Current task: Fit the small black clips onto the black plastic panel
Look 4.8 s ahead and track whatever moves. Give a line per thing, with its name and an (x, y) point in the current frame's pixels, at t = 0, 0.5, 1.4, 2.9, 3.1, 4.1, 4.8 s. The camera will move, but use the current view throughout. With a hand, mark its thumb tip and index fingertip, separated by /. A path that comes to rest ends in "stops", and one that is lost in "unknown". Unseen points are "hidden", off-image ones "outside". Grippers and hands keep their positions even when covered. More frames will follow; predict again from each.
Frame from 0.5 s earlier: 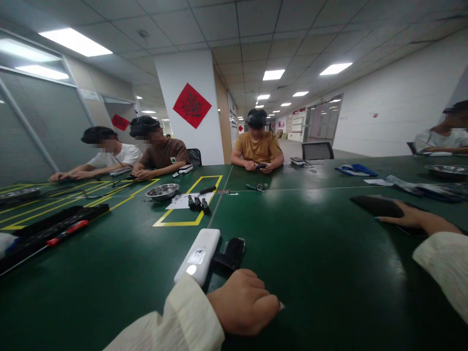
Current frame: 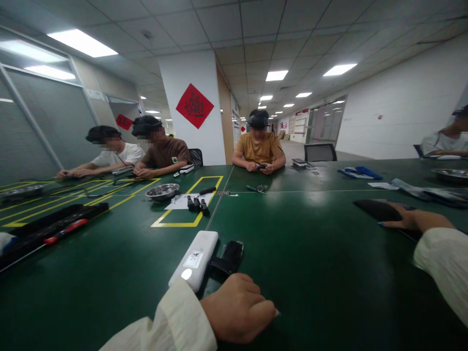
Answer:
glossy black plastic panel: hidden (381, 211) (274, 261) (276, 274) stops
black plastic clip bracket: (229, 259) (229, 259) (229, 259) (229, 259) (229, 259) (221, 268) (274, 213)
left hand: (276, 316)/(261, 321) (278, 323)/(278, 316) (276, 328)/(276, 323) (278, 320)/(278, 317) (278, 323)/(277, 321) (280, 343)/(283, 334) (276, 346)/(279, 341)

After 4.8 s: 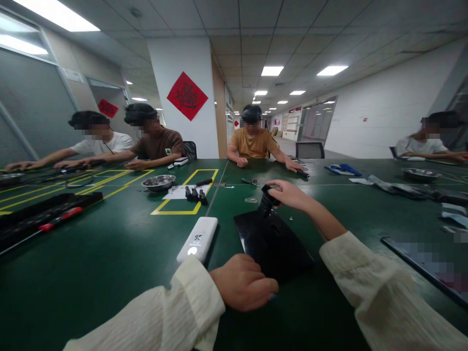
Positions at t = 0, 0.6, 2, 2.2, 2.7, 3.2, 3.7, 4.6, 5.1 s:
glossy black plastic panel: (273, 244) (273, 244) (273, 244) (273, 244) (272, 243) (283, 236) (278, 252) stops
black plastic clip bracket: (268, 200) (274, 215) (271, 214) (267, 209) (273, 213) (298, 224) (295, 236) stops
small metal screw: (290, 218) hidden hidden hidden hidden (269, 251) (262, 243) hidden hidden
left hand: (271, 294)/(272, 292) (270, 293)/(266, 292) (253, 239)/(253, 260) (246, 231)/(248, 246) (234, 220)/(234, 221) (263, 250)/(264, 247) (257, 246)/(258, 243) stops
right hand: (267, 193)/(263, 187) (267, 215)/(266, 209) (254, 250)/(257, 250) (257, 233)/(257, 224) (274, 212)/(265, 207) (302, 218)/(291, 207) (295, 232)/(288, 220) stops

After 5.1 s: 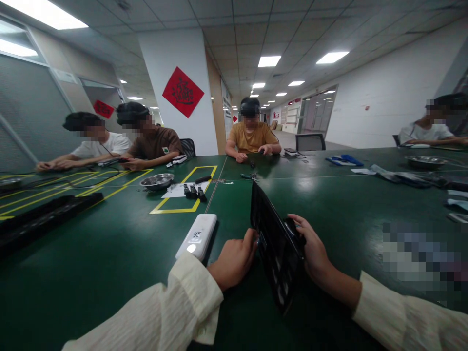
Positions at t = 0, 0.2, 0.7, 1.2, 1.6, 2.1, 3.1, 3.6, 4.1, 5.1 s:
glossy black plastic panel: (276, 246) (277, 247) (276, 245) (274, 246) (272, 246) (265, 248) (260, 245) (253, 245) (260, 247) (259, 247)
black plastic clip bracket: (295, 232) (296, 232) (294, 232) (292, 233) (290, 233) (285, 236) (282, 236) (281, 240) stops
right hand: (295, 228)/(289, 216) (296, 229)/(290, 217) (296, 228)/(291, 216) (294, 228)/(290, 216) (295, 227)/(289, 217) (292, 231)/(285, 217) (292, 232)/(284, 214) (291, 237)/(281, 219) stops

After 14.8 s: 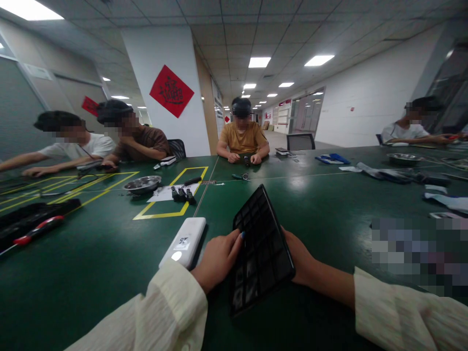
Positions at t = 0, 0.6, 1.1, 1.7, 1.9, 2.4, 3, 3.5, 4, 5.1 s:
glossy black plastic panel: (261, 250) (256, 252) (256, 249) (257, 250) (255, 249) (256, 249) (253, 246) (246, 250) (247, 254) (249, 252)
black plastic clip bracket: hidden hidden hidden hidden hidden hidden (276, 231) (267, 229) (260, 226) (252, 222)
right hand: (266, 259)/(259, 241) (265, 260)/(259, 236) (266, 259)/(261, 234) (266, 258)/(260, 235) (266, 258)/(262, 230) (267, 257)/(263, 228) (270, 240)/(273, 219) (271, 228)/(262, 212) (261, 223)/(252, 215) (249, 248)/(240, 200)

